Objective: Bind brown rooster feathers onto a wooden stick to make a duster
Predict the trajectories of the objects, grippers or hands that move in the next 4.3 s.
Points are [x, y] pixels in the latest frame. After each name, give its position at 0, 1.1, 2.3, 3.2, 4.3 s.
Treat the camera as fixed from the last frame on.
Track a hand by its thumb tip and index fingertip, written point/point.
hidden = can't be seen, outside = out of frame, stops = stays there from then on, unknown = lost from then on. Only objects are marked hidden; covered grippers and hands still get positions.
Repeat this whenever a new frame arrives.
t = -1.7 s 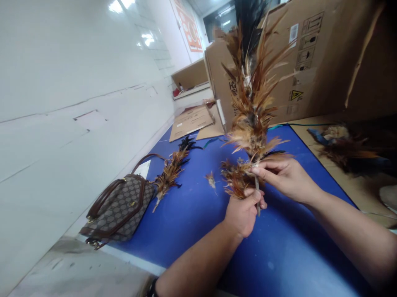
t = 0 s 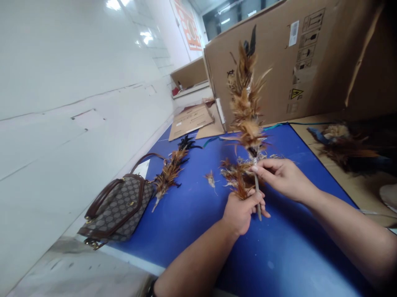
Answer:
feather duster on wooden stick: [249, 120] [230, 154] [246, 131] [243, 134] [246, 131]
reddish-brown feather tuft: [241, 189] [232, 171] [241, 169] hidden hidden
left hand: [262, 193]/[262, 197] [230, 175]/[253, 174] [246, 183]/[246, 188] [242, 182]/[242, 184] [244, 180]/[245, 186]
right hand: [252, 169]/[254, 177] [240, 187]/[247, 196] [245, 180]/[252, 195] [240, 178]/[242, 192] [244, 178]/[244, 190]

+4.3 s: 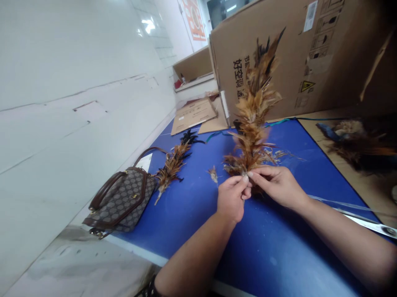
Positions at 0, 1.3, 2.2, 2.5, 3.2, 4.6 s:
feather duster on wooden stick: [253, 125] [268, 122] [281, 101] [269, 110] [247, 125] [257, 125]
small brown feather tuft: [213, 174] [213, 174] [213, 176] [217, 172] [241, 170] hidden
left hand: [249, 176]/[249, 183] [247, 180]/[245, 183] [211, 170]/[207, 179] [219, 175]/[216, 180] [246, 177]/[242, 180] [246, 176]/[241, 183]
right hand: [249, 175]/[249, 186] [245, 175]/[250, 188] [266, 159]/[272, 169] unknown

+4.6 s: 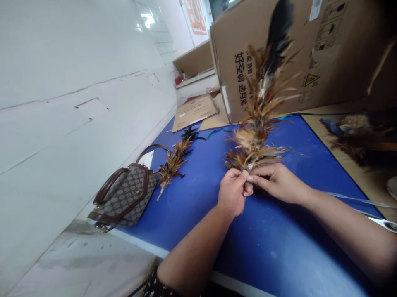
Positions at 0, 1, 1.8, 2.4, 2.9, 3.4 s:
feather duster on wooden stick: [259, 120] [244, 120] [245, 125] [248, 130] [255, 127] [265, 105]
left hand: [247, 171]/[242, 178] [249, 175]/[248, 179] [251, 176]/[250, 178] [254, 180]/[252, 181] [255, 179]/[249, 181] [256, 180]/[250, 186]
right hand: [247, 179]/[248, 191] [249, 175]/[253, 189] [249, 176]/[250, 186] [250, 178]/[251, 188] [251, 178]/[252, 189] [256, 178]/[256, 190]

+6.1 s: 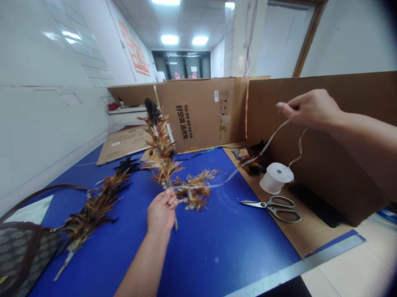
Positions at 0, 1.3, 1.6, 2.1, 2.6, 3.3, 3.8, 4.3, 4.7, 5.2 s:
feather duster on wooden stick: [163, 157] [200, 153] [203, 153] [205, 155] [204, 157] [195, 158] [192, 157] [187, 169] [187, 171] [184, 175]
thin white binding string: [264, 150] [239, 187] stops
left hand: [174, 190]/[172, 194] [196, 194]/[195, 199] [196, 194]/[197, 196] [193, 196]/[198, 198] [200, 197]/[201, 193] [205, 199]/[209, 205] [207, 199]/[208, 202] [194, 193]/[193, 195] [196, 195]/[195, 196] [192, 195]/[190, 201]
right hand: [282, 104]/[296, 113] [197, 191]/[200, 199] [196, 192]/[199, 198] [193, 195]/[197, 201] [199, 189]/[201, 196] [202, 190]/[204, 195] [202, 190]/[204, 196] [197, 198]/[198, 205] [198, 198]/[200, 205] [196, 202]/[200, 210]

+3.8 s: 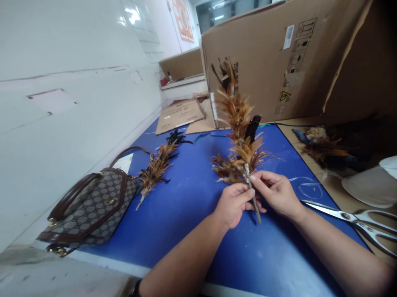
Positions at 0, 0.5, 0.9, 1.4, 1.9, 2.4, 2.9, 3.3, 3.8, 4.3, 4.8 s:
feather duster on wooden stick: [241, 134] [232, 149] [232, 152] [228, 155] [234, 149] [248, 133] [255, 127] [251, 121] [252, 121] [261, 116] [258, 120]
left hand: [257, 191]/[256, 194] [239, 179]/[237, 179] [241, 181]/[240, 182] [236, 180]/[233, 186] [227, 171]/[238, 175] [259, 193]/[263, 202] [261, 191]/[259, 200] [262, 192]/[261, 202] [261, 192]/[260, 201] [261, 192]/[255, 199] [260, 193]/[246, 199]
right hand: [251, 179]/[252, 185] [243, 185]/[242, 192] [243, 185]/[245, 193] [240, 189]/[244, 199] [246, 182]/[245, 189] [257, 176]/[256, 183] [258, 174]/[258, 185] [254, 175]/[262, 189] [256, 176]/[261, 189] [255, 179]/[259, 189] [252, 180]/[255, 192]

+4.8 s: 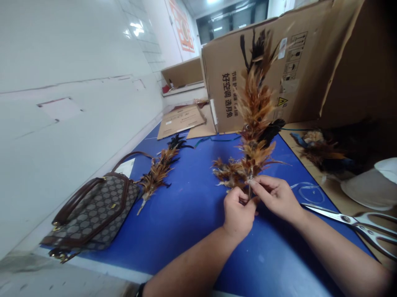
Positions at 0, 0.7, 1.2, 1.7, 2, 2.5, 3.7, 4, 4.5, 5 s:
feather duster on wooden stick: [256, 125] [236, 142] [233, 147] [226, 154] [231, 151] [242, 139] [263, 128] [260, 131] [256, 123] [273, 125]
left hand: [260, 196]/[246, 203] [242, 184]/[242, 185] [242, 184]/[241, 188] [241, 186]/[237, 191] [240, 184]/[237, 191] [241, 181]/[240, 182] [263, 198]/[248, 200] [262, 198]/[262, 206] [263, 198]/[248, 201] [261, 195]/[260, 203]
right hand: [251, 183]/[255, 195] [245, 187]/[247, 198] [244, 190]/[248, 202] [243, 195]/[243, 202] [242, 193]/[243, 202] [246, 186]/[245, 196] [252, 182]/[253, 192] [256, 181]/[253, 187] [253, 184]/[254, 194] [256, 180]/[252, 183]

